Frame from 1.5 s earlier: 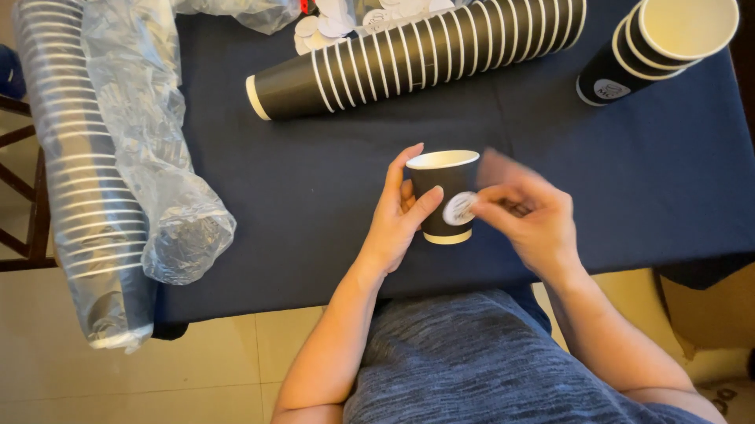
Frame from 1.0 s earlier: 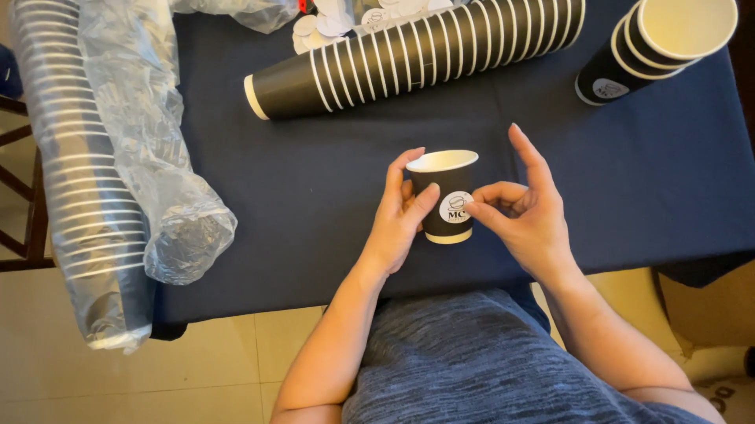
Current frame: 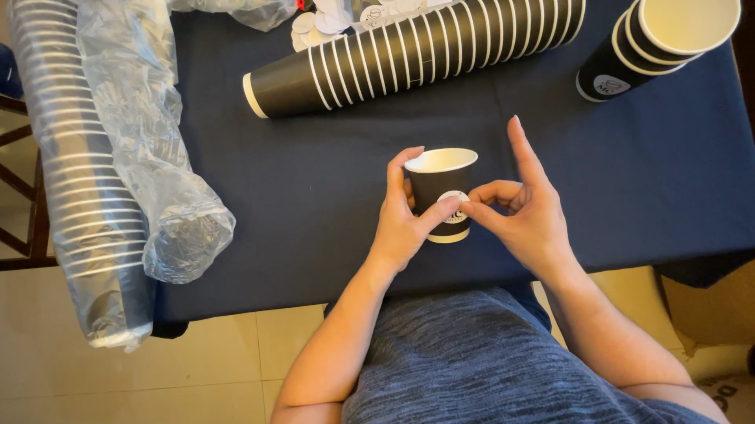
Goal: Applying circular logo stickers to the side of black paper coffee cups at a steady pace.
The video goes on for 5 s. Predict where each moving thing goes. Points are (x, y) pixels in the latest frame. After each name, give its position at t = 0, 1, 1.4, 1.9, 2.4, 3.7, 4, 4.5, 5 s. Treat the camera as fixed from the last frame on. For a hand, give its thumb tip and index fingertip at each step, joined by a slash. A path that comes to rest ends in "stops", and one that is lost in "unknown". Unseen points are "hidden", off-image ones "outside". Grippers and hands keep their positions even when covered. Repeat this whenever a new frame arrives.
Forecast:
black paper cup: (442, 194) (444, 196) (446, 201) (453, 210) (454, 212) (453, 216) (456, 222) (454, 215) (469, 208)
round white logo sticker: (453, 206) (455, 213) (452, 214) (459, 221) (460, 222) (461, 227) (458, 230) (460, 231) (472, 227)
left hand: (461, 201)/(421, 149) (460, 199)/(424, 152) (457, 200)/(425, 156) (446, 187)/(437, 167) (438, 187)/(437, 169) (440, 191)/(441, 175) (433, 193)/(443, 181) (437, 198)/(438, 174) (487, 234)/(430, 148)
right hand: (464, 210)/(517, 122) (462, 208)/(529, 114) (454, 208)/(509, 116) (452, 223)/(464, 174) (449, 245)/(466, 173) (445, 244)/(458, 187) (467, 236)/(460, 177) (460, 217)/(458, 193) (477, 195)/(474, 187)

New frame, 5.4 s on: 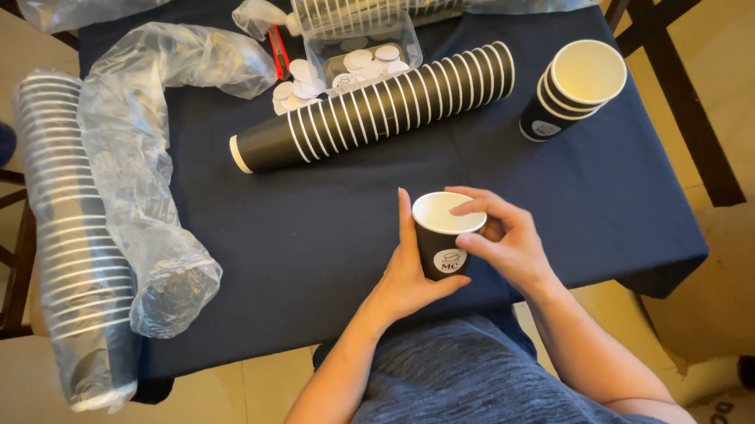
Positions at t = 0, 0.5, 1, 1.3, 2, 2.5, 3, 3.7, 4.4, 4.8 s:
black paper cup: (446, 236) (626, 77) (623, 41) (620, 42) (615, 46) (597, 69) stops
round white logo sticker: (449, 260) (592, 108) (598, 67) (595, 70) (589, 75) hidden hidden hidden hidden hidden
black paper cup: (264, 146) (264, 146) (264, 146) (264, 146) (264, 146) (264, 146) (264, 146) (269, 146) (214, 160) (295, 201)
left hand: (468, 284)/(398, 192) (432, 253)/(384, 195) (425, 254)/(391, 205) (425, 253)/(390, 205) (424, 253)/(391, 206) (423, 255)/(391, 210) (277, 187)/(264, 141) (270, 182)/(267, 124) (225, 191)/(208, 158) (313, 229)/(320, 201)
right hand: (447, 237)/(449, 214) (601, 99)/(671, 50) (597, 59)/(652, 7) (594, 66)/(650, 8) (590, 69)/(642, 14) (588, 78)/(644, 5) (343, 179)/(312, 107) (321, 166)/(294, 106) (323, 165)/(293, 104) (323, 98)/(329, 73)

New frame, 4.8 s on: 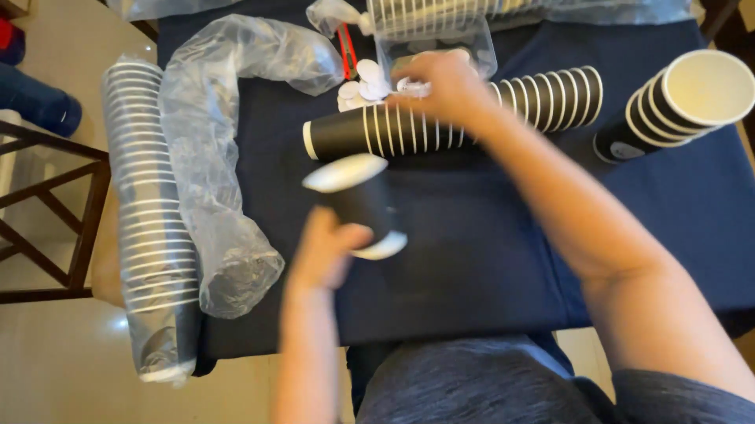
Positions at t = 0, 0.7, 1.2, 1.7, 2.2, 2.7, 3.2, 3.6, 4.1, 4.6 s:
black paper cup: (357, 206) (456, 230) (456, 223) (452, 207) (467, 214) stops
round white logo sticker: hidden hidden (461, 45) (516, 196) (492, 242) (475, 269) (479, 272) (487, 276) (486, 279) (475, 274)
left hand: (371, 235)/(378, 207) (457, 259)/(452, 196) (457, 259)/(448, 192) (456, 240)/(433, 171) (463, 278)/(435, 236) (474, 269)/(467, 251) (461, 270)/(472, 248) (479, 275)/(485, 256) (491, 283)/(486, 253) (488, 277)/(481, 254)
right hand: (387, 103)/(394, 78) (463, 43)/(445, 37) (464, 40)/(468, 17) (523, 195)/(525, 163) (506, 240)/(511, 228) (484, 270)/(497, 264) (493, 265)/(508, 240) (494, 266)/(506, 225) (494, 268)/(503, 223) (497, 277)/(500, 223)

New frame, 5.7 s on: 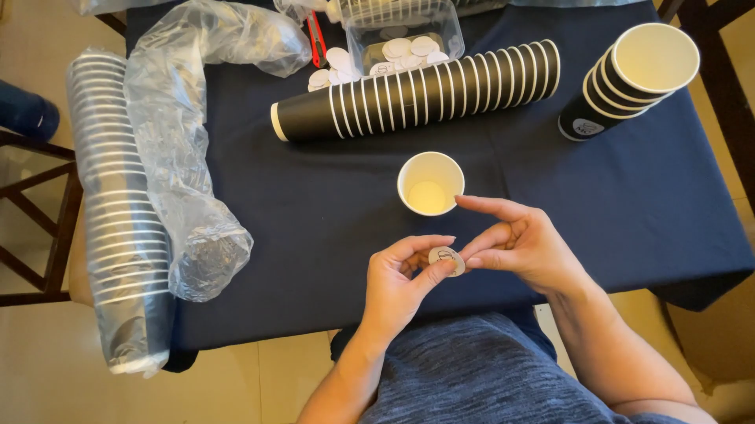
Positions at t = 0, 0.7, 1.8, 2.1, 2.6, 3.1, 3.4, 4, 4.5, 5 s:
round white logo sticker: (446, 261) (444, 261) (447, 259) (448, 262) (446, 261) (446, 261) (446, 261) (447, 263) (457, 277) (455, 278)
left hand: (461, 264)/(453, 238) (458, 262)/(452, 235) (458, 262)/(453, 235) (459, 264)/(453, 237) (458, 263)/(453, 238) (457, 265)/(452, 238) (457, 264)/(452, 239) (458, 266)/(454, 240) (461, 274)/(472, 264) (456, 275)/(465, 268)
right hand: (467, 267)/(459, 200) (465, 268)/(462, 197) (474, 265)/(470, 188) (473, 267)/(469, 189) (471, 266)/(466, 191) (470, 266)/(463, 192) (469, 266)/(462, 193) (469, 268)/(461, 193) (465, 276)/(450, 199) (458, 276)/(433, 201)

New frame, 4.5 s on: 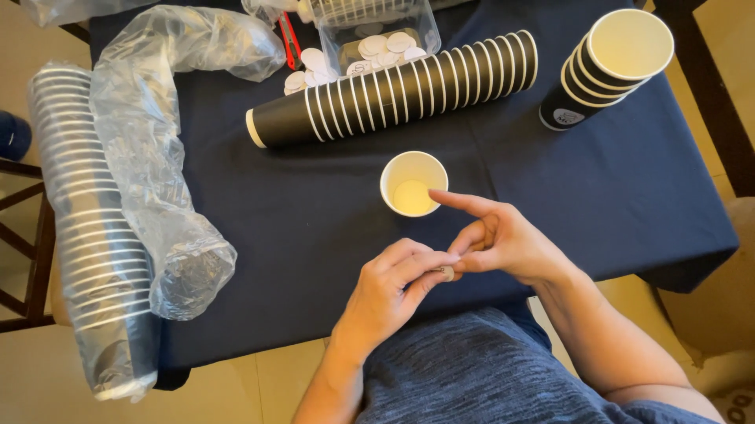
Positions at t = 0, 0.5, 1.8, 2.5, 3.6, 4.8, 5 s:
black paper cup: (414, 185) (414, 185) (414, 185) (414, 185) (414, 185) (421, 202) (420, 205)
round white logo sticker: (445, 272) (442, 274) (379, 240) (383, 229) (462, 190) (440, 222) (436, 220)
left hand: (448, 269)/(457, 259) (443, 271)/(450, 264) (326, 242)/(377, 236) (322, 235)/(380, 225) (406, 231)/(342, 159) (419, 211)/(387, 162) (415, 207)/(366, 158)
right hand: (453, 271)/(434, 194) (446, 271)/(416, 197) (315, 73)/(293, 53) (337, 59)/(312, 45) (481, 196)/(484, 191) (454, 219)/(457, 223) (451, 218)/(452, 217)

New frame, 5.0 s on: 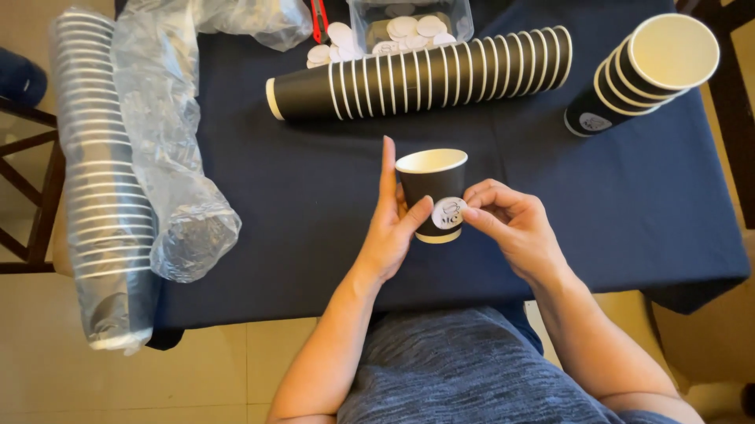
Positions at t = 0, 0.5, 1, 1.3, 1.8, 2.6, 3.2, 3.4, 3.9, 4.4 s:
black paper cup: (434, 194) (438, 198) (438, 199) (437, 199) (435, 199) (433, 199) (434, 199) (435, 198) (440, 202) (451, 216)
round white logo sticker: (448, 212) (448, 211) (448, 210) (447, 209) (444, 210) (443, 209) (444, 209) (445, 209) (450, 214) (455, 227)
left hand: (429, 196)/(385, 140) (422, 194)/(405, 148) (428, 198)/(408, 150) (435, 202)/(408, 152) (443, 207)/(407, 155) (445, 206)/(408, 154) (446, 205)/(408, 155) (446, 207)/(408, 157) (452, 214)/(415, 161) (427, 197)/(429, 170)
right hand: (464, 211)/(465, 211) (463, 209)/(468, 213) (460, 207)/(466, 213) (458, 208)/(464, 213) (455, 208)/(461, 214) (454, 209)/(459, 212) (456, 209)/(461, 213) (458, 205)/(462, 210) (464, 202)/(478, 184) (448, 218)/(459, 168)

